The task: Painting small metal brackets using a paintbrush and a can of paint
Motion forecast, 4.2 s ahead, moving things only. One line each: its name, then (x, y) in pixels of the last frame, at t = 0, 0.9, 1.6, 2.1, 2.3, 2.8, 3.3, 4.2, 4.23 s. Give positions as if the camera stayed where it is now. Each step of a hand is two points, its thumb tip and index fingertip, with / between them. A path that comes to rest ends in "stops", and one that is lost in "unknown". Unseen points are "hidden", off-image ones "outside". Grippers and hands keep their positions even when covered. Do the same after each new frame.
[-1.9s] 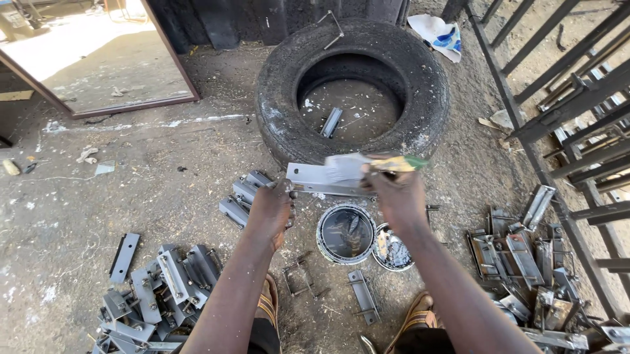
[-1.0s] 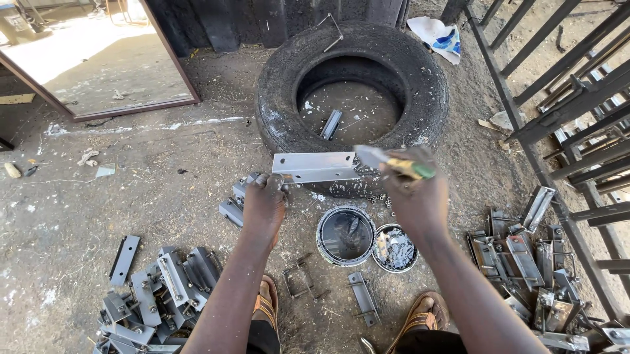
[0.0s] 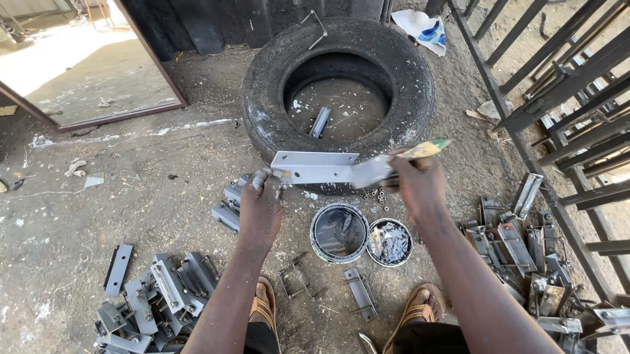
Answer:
grey metal angle bracket: (314, 167) (347, 203) (328, 180) (323, 193) (314, 192) (311, 191) (302, 185) (309, 179) (309, 180)
paintbrush with yellow and green handle: (398, 162) (406, 140) (418, 150) (409, 151) (416, 173) (413, 245) (402, 249) stops
long rusty square U-bolt: (305, 275) (305, 275) (305, 275) (305, 275) (305, 275) (305, 275) (305, 275) (289, 276) (285, 278)
left hand: (279, 180)/(284, 183) (309, 209)/(315, 194) (289, 190)/(294, 181) (296, 193)/(299, 192) (294, 192)/(296, 194) (282, 198)/(289, 210) (273, 194)/(278, 205) (271, 183)/(283, 176) (270, 184)/(278, 173)
right hand: (393, 163)/(393, 158) (407, 139)/(404, 131) (406, 158)/(407, 161) (403, 146)/(405, 153) (409, 171)/(410, 174) (415, 240)/(416, 249) (333, 287)/(338, 296) (301, 284)/(304, 284) (300, 283)/(302, 283)

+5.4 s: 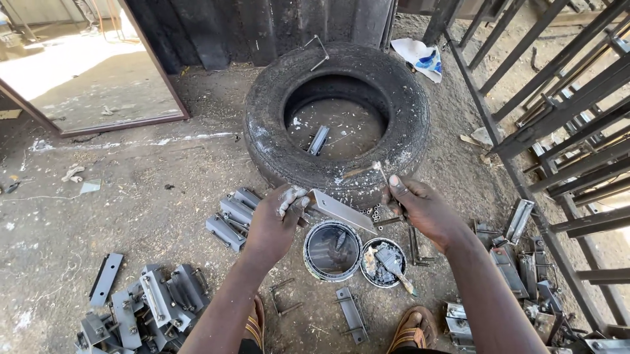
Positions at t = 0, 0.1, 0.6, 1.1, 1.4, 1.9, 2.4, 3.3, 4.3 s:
grey metal angle bracket: (341, 210) (341, 211) (337, 214) (292, 202) (278, 214) (276, 216) (295, 212) (295, 242) (259, 195)
long rusty square U-bolt: (387, 191) (384, 191) (371, 201) (363, 215) (331, 275) (306, 299) (302, 307) stops
left hand: (295, 201)/(298, 199) (297, 200)/(300, 198) (302, 200)/(305, 201) (264, 204)/(265, 212) (261, 212)/(258, 223) (253, 213)/(257, 229) (289, 225)/(294, 232) (273, 232)/(276, 236) (227, 198)/(228, 207)
right hand: (392, 176)/(385, 199) (389, 176)/(383, 200) (371, 183)/(371, 210) (371, 218)/(377, 233) (329, 284)/(341, 287) (307, 274)/(309, 287) (301, 232)/(298, 227) (297, 238)/(296, 218) (302, 319)/(288, 305)

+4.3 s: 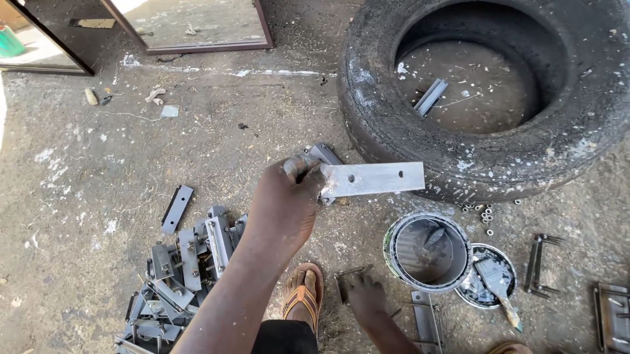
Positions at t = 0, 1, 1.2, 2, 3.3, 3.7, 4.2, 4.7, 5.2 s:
grey metal angle bracket: (372, 179) (397, 193) (398, 193) (443, 195) (486, 216) (474, 211) (470, 215) (485, 210) (444, 228)
paintbrush with yellow and green handle: (499, 291) (499, 291) (498, 287) outside outside outside outside outside (508, 307)
left hand: (323, 172)/(324, 188) (348, 183)/(361, 186) (348, 184)/(357, 194) (379, 184)/(388, 184) (414, 205)/(426, 210) (403, 194)/(413, 194) (397, 196)/(408, 199) (400, 189)/(407, 185) (386, 209)/(390, 216)
right hand: (361, 304)/(347, 284) (463, 316)/(457, 310) (502, 301)/(494, 303) outside outside outside outside outside (524, 316)/(508, 314)

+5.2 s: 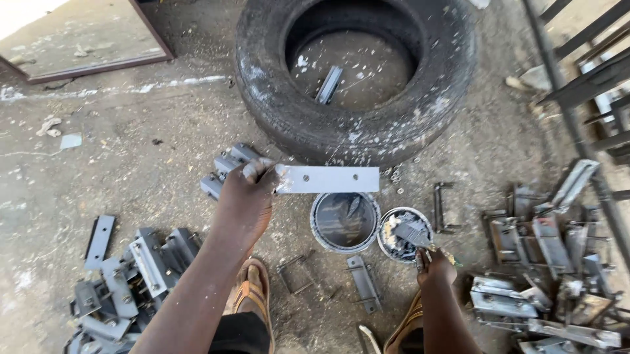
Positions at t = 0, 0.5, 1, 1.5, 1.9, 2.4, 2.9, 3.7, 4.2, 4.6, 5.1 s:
grey metal angle bracket: (327, 179) (308, 167) (291, 147) (299, 167) (332, 189) (333, 198) (336, 196) (338, 197) (340, 219) (329, 276) (317, 278)
short rusty square U-bolt: (286, 279) (286, 279) (282, 274) (383, 252) (401, 175) (386, 183) (372, 188) (344, 199) (344, 228) (328, 289) (314, 288)
left hand: (277, 174)/(282, 180) (261, 166)/(261, 183) (242, 151)/(246, 165) (251, 153)/(247, 150) (288, 158)/(279, 178) (292, 168)/(288, 176) (294, 173)/(304, 177) (302, 171)/(310, 173) (302, 185)/(310, 184) (306, 214)/(315, 207) (299, 201)/(308, 195)
right hand: (441, 248)/(432, 251) (311, 292)/(317, 291) (289, 288)/(288, 276) (408, 257)/(394, 256) (425, 179)/(419, 181) (408, 187)/(396, 186) (394, 191)/(385, 190) (364, 201)/(374, 178) (390, 194)/(388, 182) (369, 253)/(340, 227) (346, 302)/(324, 224)

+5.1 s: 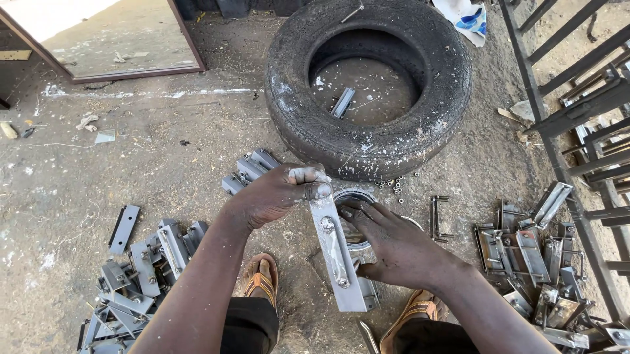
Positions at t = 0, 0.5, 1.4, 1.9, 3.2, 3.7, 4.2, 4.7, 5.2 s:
grey metal angle bracket: (336, 251) (359, 230) (352, 188) (345, 185) (323, 181) (345, 190) (313, 199) (318, 184) (314, 181)
paintbrush with yellow and green handle: (409, 254) (409, 254) (409, 254) (409, 254) (401, 240) (418, 250) (415, 243) (434, 194) (362, 208)
short rusty square U-bolt: (336, 254) (362, 228) (342, 196) (334, 189) (306, 187) (329, 192) (312, 197) (323, 184) (319, 179)
left hand: (326, 189)/(331, 187) (308, 179)/(308, 184) (366, 205)/(370, 228) (360, 193)/(366, 214) (306, 174)/(299, 187) (335, 194)/(325, 211) (312, 224)/(291, 212) (317, 215)/(293, 164) (313, 214)/(292, 165)
right hand: (358, 271)/(343, 209) (367, 255)/(374, 211) (366, 230)/(368, 198) (352, 233)/(351, 205) (393, 253)/(397, 258) (427, 257)/(427, 263) (418, 244)/(424, 254) (449, 171)/(445, 186) (358, 206)/(359, 208)

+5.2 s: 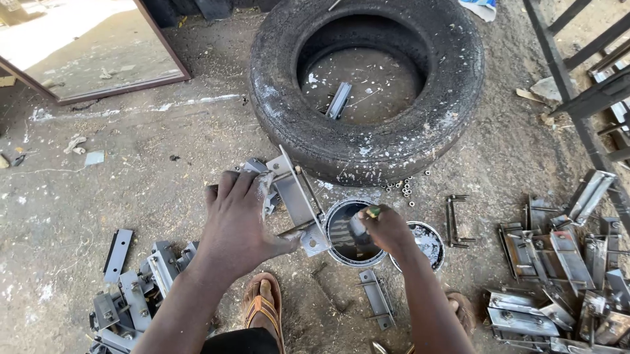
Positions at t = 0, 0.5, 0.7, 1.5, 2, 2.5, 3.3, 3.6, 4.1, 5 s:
grey metal angle bracket: (298, 203) (296, 201) (299, 201) (323, 196) (318, 173) (308, 159) (309, 163) (305, 163) (305, 168) (289, 257)
paintbrush with yellow and green handle: (366, 218) (356, 218) (372, 224) (405, 207) (448, 220) (418, 222) (403, 230) (401, 226) (423, 233) (332, 275)
short rusty square U-bolt: (304, 200) (299, 196) (303, 195) (328, 193) (326, 172) (318, 161) (320, 166) (318, 166) (318, 168) hidden
left hand: (299, 244)/(271, 186) (294, 243)/(260, 191) (299, 241)/(261, 199) (323, 238)/(296, 180) (323, 223)/(285, 164) (308, 212)/(274, 149) (315, 217)/(273, 152) (318, 218)/(272, 153) (316, 214)/(273, 158) (309, 248)/(263, 241)
right hand: (361, 217)/(363, 218) (353, 221)/(356, 221) (365, 213)/(374, 229) (398, 200)/(409, 197) (447, 210)/(455, 213) (419, 211)/(418, 213) (406, 219)/(407, 219) (403, 217)/(405, 218) (413, 216)/(416, 217) (329, 270)/(332, 252)

